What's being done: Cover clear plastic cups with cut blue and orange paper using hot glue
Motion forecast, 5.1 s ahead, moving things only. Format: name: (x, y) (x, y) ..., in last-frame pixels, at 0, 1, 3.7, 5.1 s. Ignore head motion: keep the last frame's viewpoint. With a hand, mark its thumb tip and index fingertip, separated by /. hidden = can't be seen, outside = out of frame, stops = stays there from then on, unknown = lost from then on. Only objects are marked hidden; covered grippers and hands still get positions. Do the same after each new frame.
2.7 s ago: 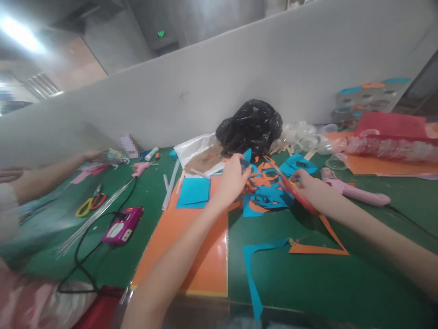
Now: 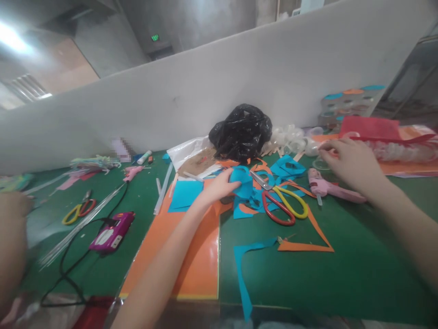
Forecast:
cut piece of blue paper: (242, 181) (253, 192) stops
clear plastic cup: (322, 162) hidden (243, 167) (245, 167)
pink hot glue gun: (331, 188) (331, 188) hidden (300, 164)
left hand: (242, 183)/(242, 181) (246, 171)/(243, 161) (248, 169)/(244, 167) (249, 171)/(246, 162)

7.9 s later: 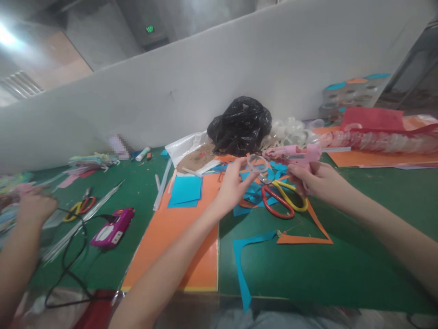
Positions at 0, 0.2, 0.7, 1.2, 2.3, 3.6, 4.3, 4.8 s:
clear plastic cup: (257, 165) (254, 164) (255, 165) (256, 165) (256, 165) (242, 157) stops
left hand: (258, 172)/(252, 161) (255, 170)/(250, 161) (256, 171)/(251, 160) (256, 171)/(252, 161) (256, 171)/(253, 162) (245, 163)/(241, 156) stops
right hand: (284, 167)/(298, 189) (288, 165)/(305, 189) (282, 173)/(293, 193) (282, 172)/(297, 193) (283, 172)/(304, 196) (282, 172)/(295, 191) (282, 172)/(303, 195) (282, 172)/(306, 196)

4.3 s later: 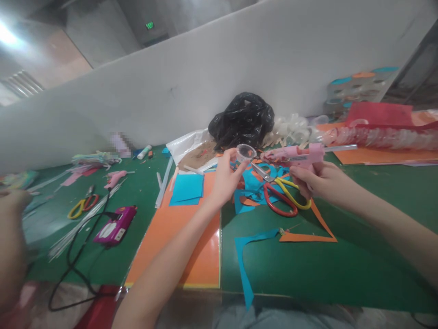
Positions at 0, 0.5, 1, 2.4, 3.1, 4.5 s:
cut piece of blue paper: (253, 183) (253, 183) (253, 183) (253, 183) (253, 185) (248, 225)
clear plastic cup: (245, 154) (245, 155) (240, 151) (264, 160) (284, 160) hidden
pink hot glue gun: (302, 155) (302, 156) hidden (329, 172) stops
left hand: (247, 160)/(243, 153) (246, 160)/(242, 153) (243, 155)/(239, 148) (265, 165)/(260, 161) (255, 169)/(245, 159) (240, 217)/(241, 210)

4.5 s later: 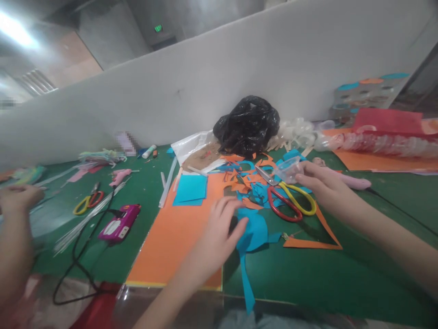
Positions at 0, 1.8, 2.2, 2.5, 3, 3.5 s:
cut piece of blue paper: (252, 228) (251, 235) (251, 235) (251, 235) (255, 208) (253, 195)
clear plastic cup: hidden (249, 227) (250, 228) (251, 228) (258, 206) (251, 195)
left hand: (244, 220)/(245, 212) (261, 289)/(248, 253) (258, 284)/(248, 251) (250, 285)/(245, 245) (250, 241)/(226, 204) (261, 199)/(242, 186)

